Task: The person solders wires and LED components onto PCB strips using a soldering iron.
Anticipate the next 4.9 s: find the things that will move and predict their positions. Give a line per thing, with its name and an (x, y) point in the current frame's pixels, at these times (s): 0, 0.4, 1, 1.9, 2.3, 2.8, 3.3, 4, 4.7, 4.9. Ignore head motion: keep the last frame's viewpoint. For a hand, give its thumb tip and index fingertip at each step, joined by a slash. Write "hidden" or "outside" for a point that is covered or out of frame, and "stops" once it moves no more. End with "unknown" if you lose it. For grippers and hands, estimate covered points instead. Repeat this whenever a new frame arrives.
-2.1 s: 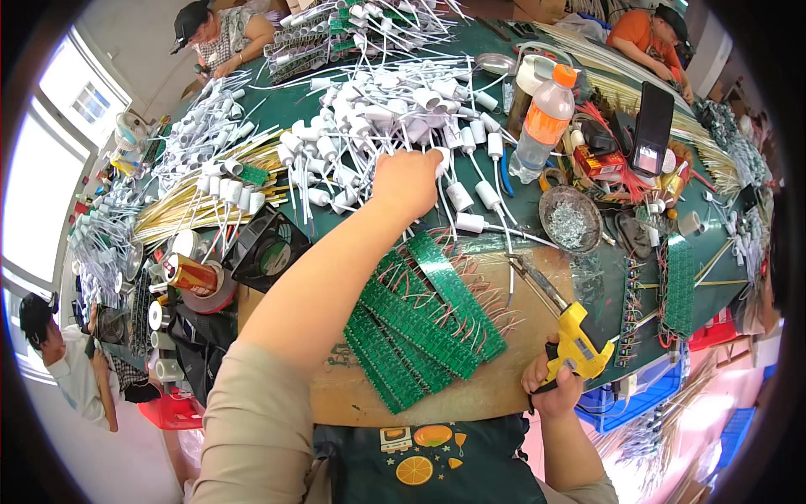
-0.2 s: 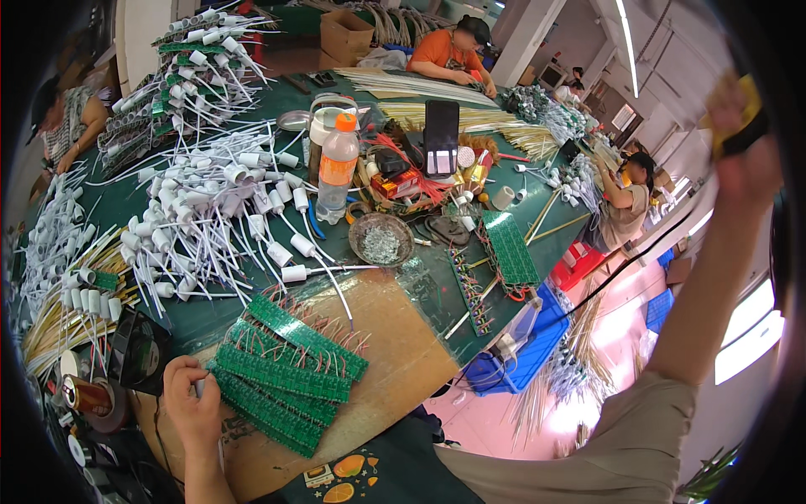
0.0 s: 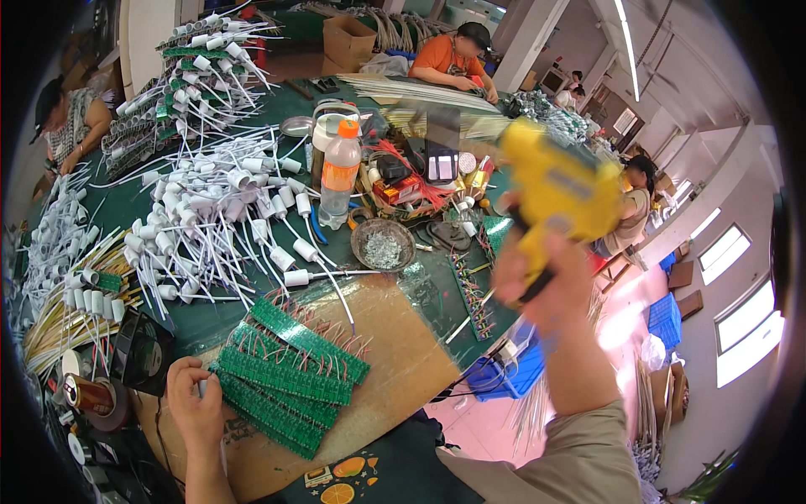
yellow soldering gun: (557, 186) (375, 317) (331, 334) (344, 341) (353, 336) (359, 334) stops
right hand: (557, 228)/(507, 209) (373, 354)/(365, 353) (332, 375)/(320, 361) (344, 385)/(333, 370) (352, 372)/(346, 367) stops

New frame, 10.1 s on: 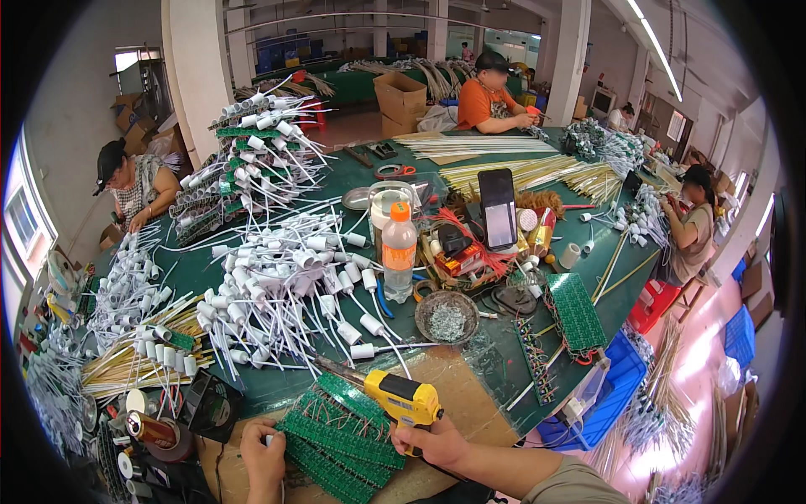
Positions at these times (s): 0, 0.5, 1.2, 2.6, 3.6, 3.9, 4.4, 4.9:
yellow soldering gun: (403, 398) (405, 398) (406, 399) (402, 404) (395, 409) (394, 407) (392, 410) (416, 406)
right hand: (397, 431)/(391, 426) (399, 433)/(391, 427) (400, 435)/(392, 424) (396, 440)/(389, 432) (392, 442)/(387, 435) (389, 440)/(383, 429) (385, 447)/(378, 429) (408, 450)/(394, 416)

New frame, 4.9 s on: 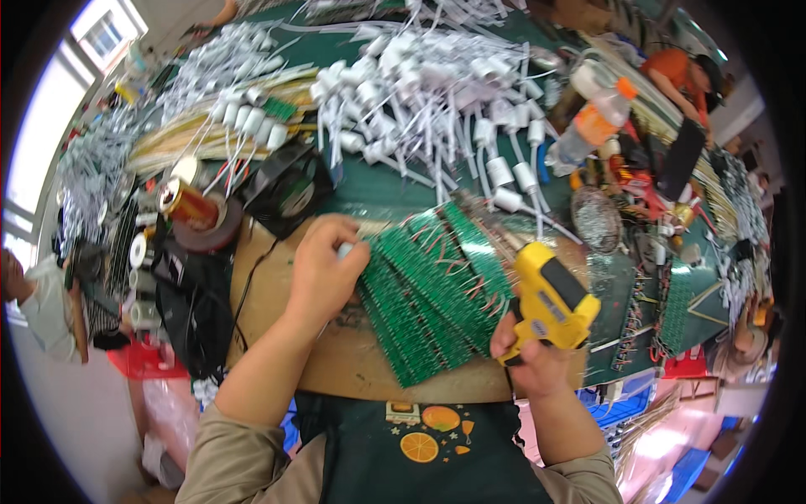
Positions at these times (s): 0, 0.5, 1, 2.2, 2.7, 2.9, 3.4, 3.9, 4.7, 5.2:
yellow soldering gun: (552, 297) (520, 309) (502, 307) (505, 304) (499, 303) (500, 304) (499, 304) (497, 304) (646, 302) (558, 297)
left hand: (362, 246)/(353, 243) (366, 258)/(358, 259) stops
right hand: (521, 346)/(513, 295) (490, 357)/(488, 333) (472, 357)/(474, 309) (483, 351)/(478, 321) (478, 351)/(476, 324) (477, 352)/(472, 321) (479, 349)/(473, 314) (472, 349)/(473, 321) (614, 322)/(616, 289) (544, 339)/(527, 298)

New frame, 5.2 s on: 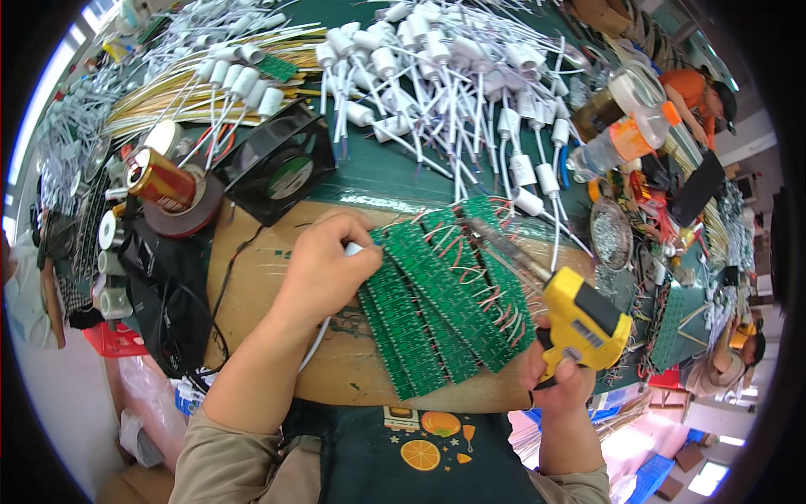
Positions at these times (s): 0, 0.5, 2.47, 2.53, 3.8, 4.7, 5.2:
yellow soldering gun: (583, 320) (522, 323) (604, 326) (581, 329) (520, 327) (514, 326) (527, 333)
right hand: (567, 364)/(546, 313) (498, 373)/(490, 325) (586, 359)/(577, 311) (561, 373)/(550, 319) (495, 377)/(487, 323) (489, 373)/(487, 336) (503, 384)/(489, 329)

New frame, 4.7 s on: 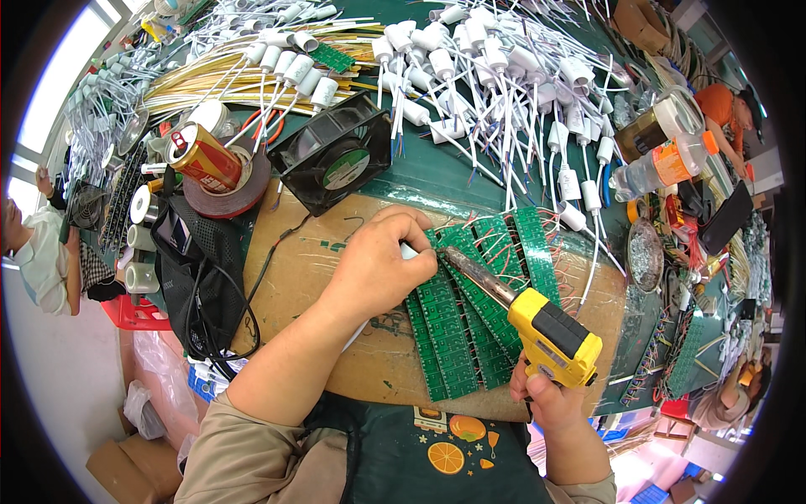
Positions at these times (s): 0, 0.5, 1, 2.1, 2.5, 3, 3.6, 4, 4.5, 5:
yellow soldering gun: (553, 338) (565, 345) (626, 354) (644, 366) (643, 367) (644, 371) (639, 372) (639, 372) (601, 382) (592, 378)
white lamp socket with cable: (572, 217) (572, 217) (572, 217) hidden hidden (413, 290) (423, 274) (399, 283) (419, 285) (410, 269)
left hand: (424, 257)/(417, 251) (426, 257)/(417, 252) (420, 256)/(414, 253) (575, 237)/(582, 225) (572, 221)/(577, 213) (387, 305)/(417, 300) (413, 303)/(428, 274) (399, 302)/(407, 286) (427, 279)/(426, 271) (425, 263)/(418, 258)
right hand: (526, 381)/(525, 345) (539, 392)/(527, 339) (599, 387)/(588, 333) (626, 372)/(621, 352) (625, 375)/(629, 342) (627, 382)/(628, 344) (620, 381)/(624, 344) (619, 383)/(622, 344) (574, 407)/(576, 351) (560, 410)/(560, 344)

